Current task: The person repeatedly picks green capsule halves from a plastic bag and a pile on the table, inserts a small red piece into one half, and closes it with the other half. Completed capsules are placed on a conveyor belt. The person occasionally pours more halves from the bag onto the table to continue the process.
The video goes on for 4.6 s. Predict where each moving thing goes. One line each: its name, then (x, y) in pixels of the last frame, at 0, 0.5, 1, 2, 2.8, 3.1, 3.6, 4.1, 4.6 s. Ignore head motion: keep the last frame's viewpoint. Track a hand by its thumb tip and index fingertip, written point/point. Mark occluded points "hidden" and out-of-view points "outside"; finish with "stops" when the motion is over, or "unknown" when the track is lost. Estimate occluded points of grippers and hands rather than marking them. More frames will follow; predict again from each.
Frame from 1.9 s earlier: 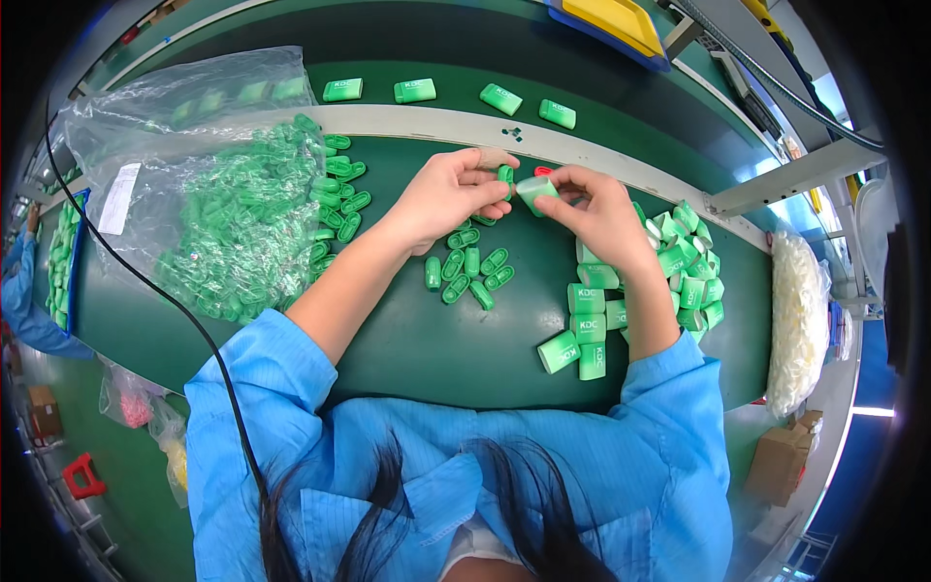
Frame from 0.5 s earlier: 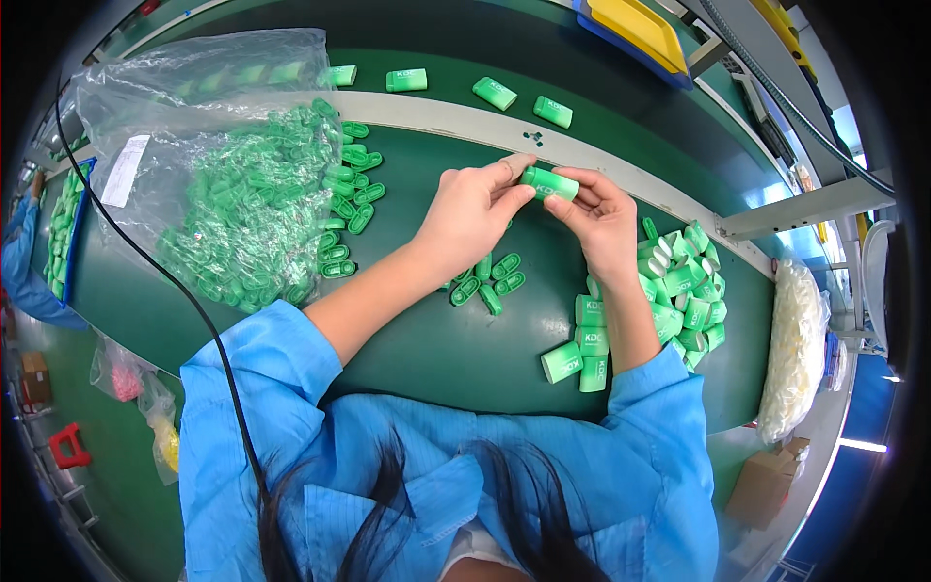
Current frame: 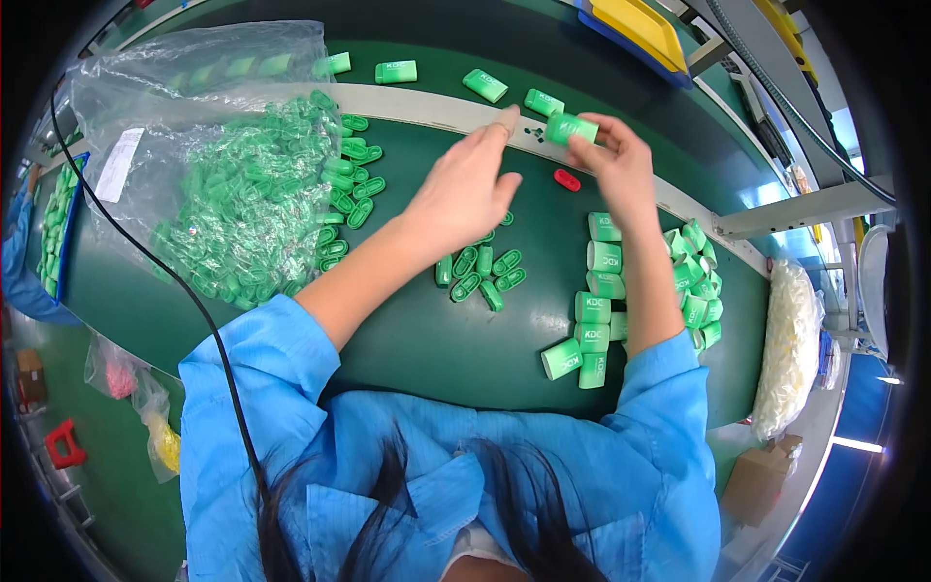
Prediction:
green KDC shell: (572, 131) (495, 86) stops
green KDC shell: (605, 226) (605, 226) (580, 181) (564, 182) (598, 121) stops
green KDC shell: (604, 256) (604, 256) (604, 256) (604, 256) (604, 256) (604, 256) (586, 231) (553, 184) (553, 185)
green oval cap: hidden (523, 197) (523, 184) (528, 174) hidden hidden hidden hidden hidden
green oval cap: hidden hidden hidden hidden (471, 218) (476, 221) (528, 182) (521, 173) (527, 179)
left hand: (513, 179)/(516, 138) (520, 212)/(517, 194) (532, 198)/(531, 185) (528, 184)/(527, 162) (457, 182)/(474, 164) (466, 225)/(474, 205) (530, 191)/(535, 176) (521, 183)/(522, 162) (523, 193)/(524, 162)
right hand: (574, 139)/(579, 120) (612, 172)/(627, 171) (569, 188)/(585, 169) (550, 198)/(554, 168) (593, 121)/(597, 117) (619, 146)/(626, 132) (588, 238)/(585, 212) (553, 192)/(550, 171) (556, 202)/(560, 174)

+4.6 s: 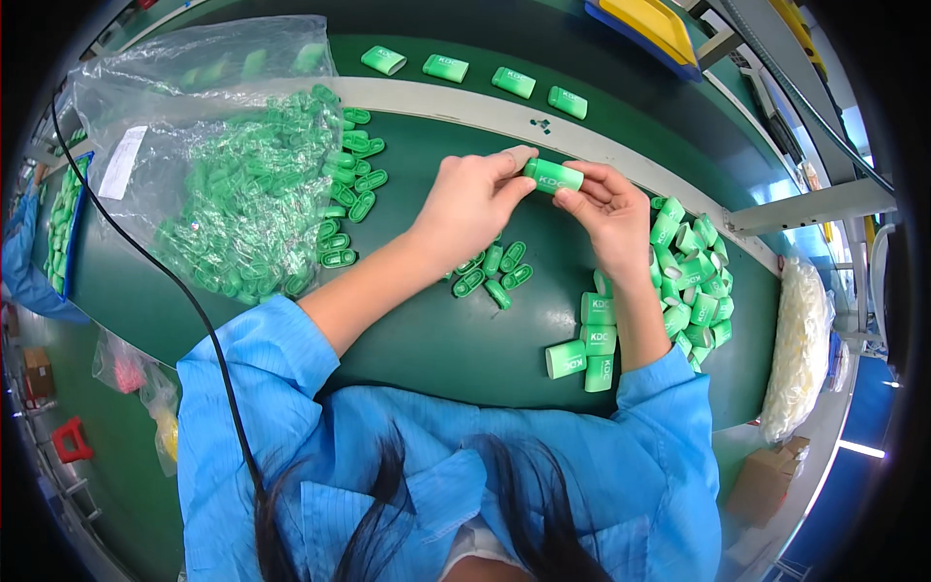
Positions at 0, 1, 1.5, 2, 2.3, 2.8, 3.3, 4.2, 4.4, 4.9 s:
green KDC shell: (554, 176) (605, 112) stops
green KDC shell: hidden (633, 226) (556, 162) (547, 173) (546, 181) (554, 176) (557, 183) (616, 124) stops
green KDC shell: hidden hidden hidden hidden hidden hidden hidden hidden (647, 204) (566, 211)
green oval cap: hidden (501, 212) (531, 179) (523, 158) (527, 161) (528, 165) (534, 176) hidden hidden hidden
small bunch of green oval caps: (493, 271) (493, 271) (493, 271) (493, 271) (493, 271) (493, 271) (493, 271) (510, 219) (495, 190) (482, 194)
left hand: (526, 185)/(526, 153) (491, 218)/(496, 199) (538, 188)/(538, 171) (518, 170)/(523, 155) (520, 174)/(530, 164) (527, 178)/(525, 158) (528, 194)/(535, 153) (514, 237)/(534, 198) (496, 182)/(488, 125) (222, 91)/(193, 61)
right hand: (560, 194)/(564, 165) (635, 211)/(650, 203) (568, 168)/(567, 144) (557, 185)/(554, 161) (559, 188)/(553, 169) (558, 189)/(560, 167) (559, 200)/(568, 176) (654, 184)/(664, 162) (641, 211)/(650, 187) (572, 191)/(581, 165)

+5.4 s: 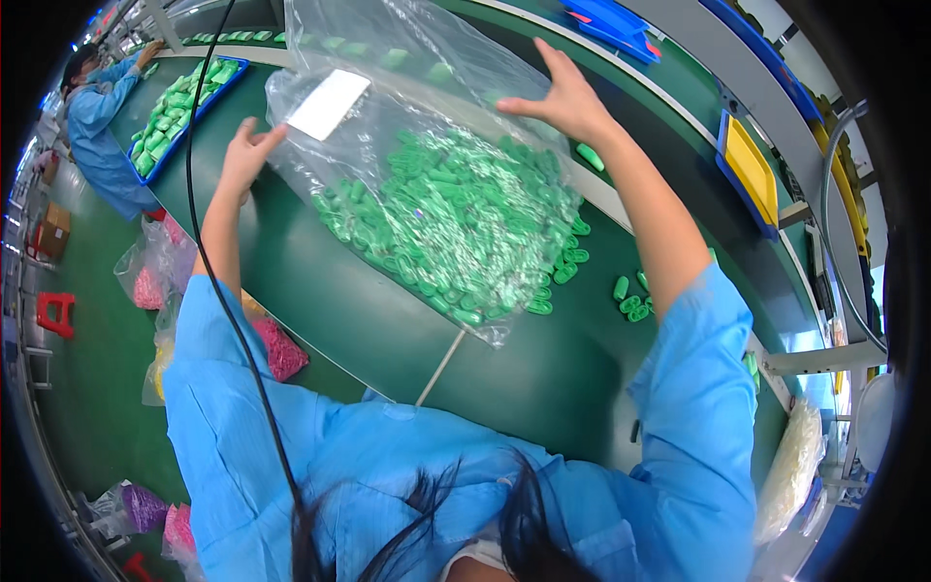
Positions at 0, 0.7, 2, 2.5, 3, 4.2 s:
large clear plastic bag: (429, 167) (438, 181) (718, 275) (670, 254) (313, 135) (219, 402)
heap of green oval caps: (458, 226) (463, 241) (544, 302) stops
left hand: (283, 128)/(260, 122) (415, 14)/(447, 7) (582, 161)/(593, 172) outside outside (167, 417)/(172, 395)
right hand: (501, 110)/(541, 41) (422, 100)/(416, 41) unknown

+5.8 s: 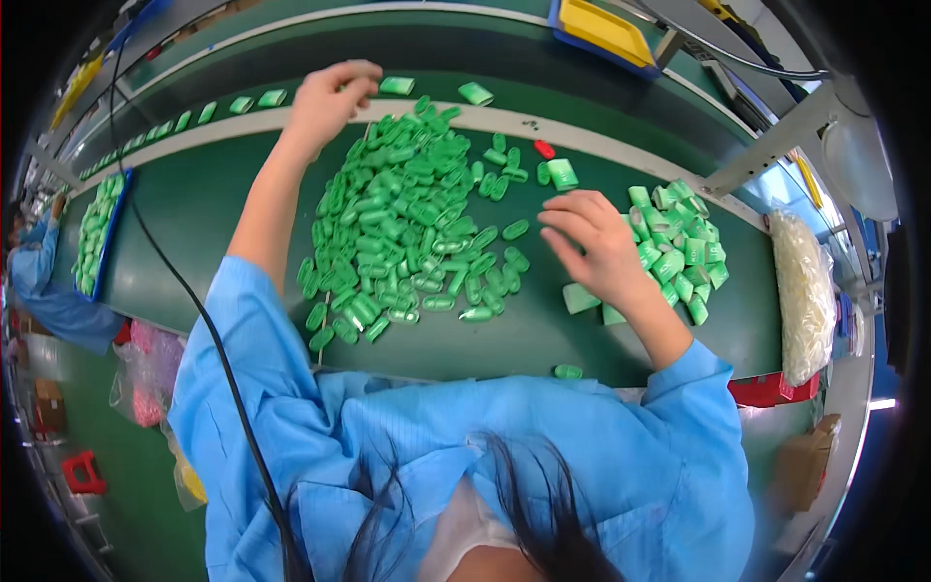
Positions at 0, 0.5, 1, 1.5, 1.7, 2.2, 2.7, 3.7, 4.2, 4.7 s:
green KDC shell: (561, 173) (561, 173) (561, 173) (561, 173) (561, 173) (561, 173) (561, 173) (584, 136) (571, 144) (570, 136)
green oval cap: hidden hidden hidden hidden hidden (522, 156) (552, 181) (540, 143) (547, 145) (548, 142)
heap of green oval caps: (400, 218) (416, 232) (435, 219) (428, 216) (429, 216) (423, 213) stops
left hand: (366, 82)/(376, 77) (462, 130)/(474, 127) (382, 264)/(413, 188) (407, 326)/(417, 240) (424, 306)/(438, 227) (509, 149)/(516, 146) (550, 193)/(541, 177) (540, 145)/(544, 142) (548, 154)/(543, 143) (549, 155)/(547, 132)
right hand: (551, 235)/(550, 219) (556, 339)/(552, 317) (539, 323)/(534, 301) (552, 298)/(557, 275) (540, 309)/(547, 271) (606, 181)/(605, 166) (586, 188)/(584, 159) (576, 147)/(573, 140) (568, 157)/(564, 145) (570, 158)/(570, 142)

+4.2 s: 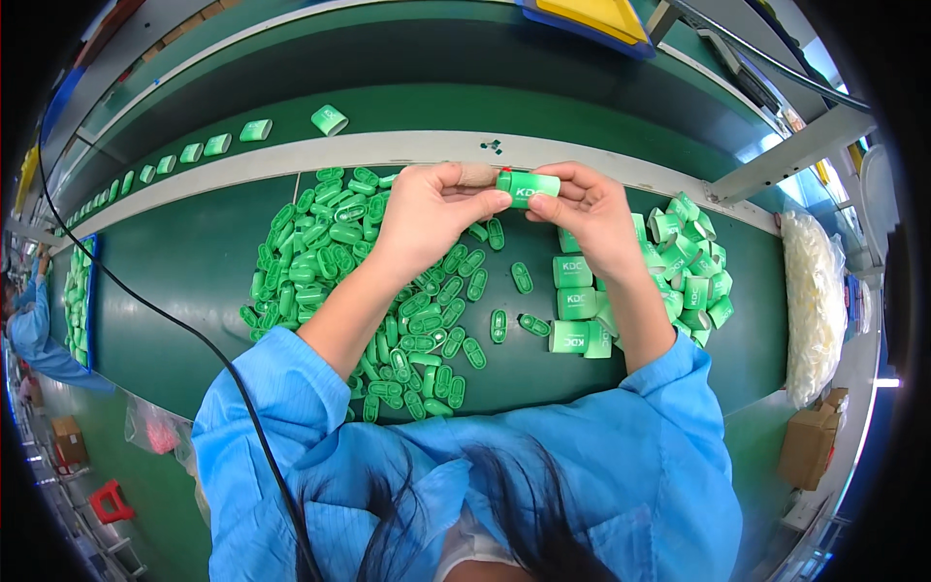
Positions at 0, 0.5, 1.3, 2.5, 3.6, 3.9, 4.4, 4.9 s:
green KDC shell: (534, 189) (531, 182) (505, 168) (476, 111) stops
green KDC shell: hidden hidden hidden (549, 216) (534, 198) (532, 197) (528, 201) (528, 134)
green oval cap: (503, 183) (506, 178) (490, 166) hidden hidden hidden hidden hidden
green oval cap: hidden hidden hidden (512, 227) (511, 191) (511, 190) (515, 196) (518, 128)
left hand: (504, 199)/(499, 177) (506, 199)/(503, 162) (491, 188)/(484, 138) (520, 243)/(517, 216) (512, 203)/(510, 181) (512, 202)/(510, 184) (516, 216)/(509, 185) (524, 232)/(521, 175)
right hand: (532, 198)/(529, 176) (535, 198)/(536, 172) (517, 177)/(519, 159) (559, 229)/(567, 207) (541, 208)/(537, 183) (539, 208)/(535, 186) (543, 211)/(541, 184) (539, 135)/(541, 130)

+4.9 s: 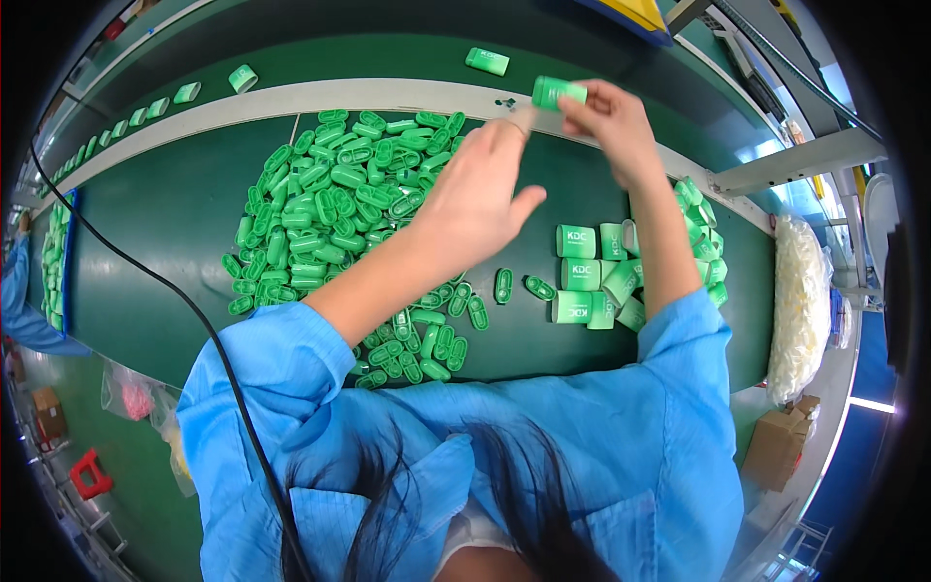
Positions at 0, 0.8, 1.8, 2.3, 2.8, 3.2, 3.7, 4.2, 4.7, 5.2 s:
green KDC shell: (560, 95) (507, 65) stops
green KDC shell: (576, 240) (586, 199) (565, 171) (564, 171) (539, 145) (576, 91) stops
green KDC shell: (580, 274) (580, 274) (580, 274) (580, 274) (580, 274) (580, 274) (574, 227) (547, 177) (554, 175) (543, 141)
green oval cap: (540, 288) (541, 213) (533, 165) (533, 166) (519, 140) hidden hidden hidden hidden hidden
green oval cap: (503, 285) (503, 285) (503, 285) (503, 285) (503, 285) (519, 248) (539, 198) (520, 166) (527, 170) (517, 139)
left hand: (541, 193)/(544, 135) (529, 223)/(526, 201) (531, 177)/(530, 153) (534, 180)/(531, 149) (512, 166)/(517, 125) (486, 292)/(510, 280) (538, 212)/(546, 191) (519, 175)/(517, 153) (525, 185)/(526, 150) (508, 170)/(520, 126)
right hand: (560, 100)/(561, 95) (575, 221)/(580, 193) (557, 189)/(556, 158) (558, 187)/(558, 159) (546, 156)/(551, 136) (591, 96)/(601, 83) (568, 248)/(568, 221) (548, 188)/(546, 163) (554, 193)/(557, 162) (549, 155)/(553, 129)

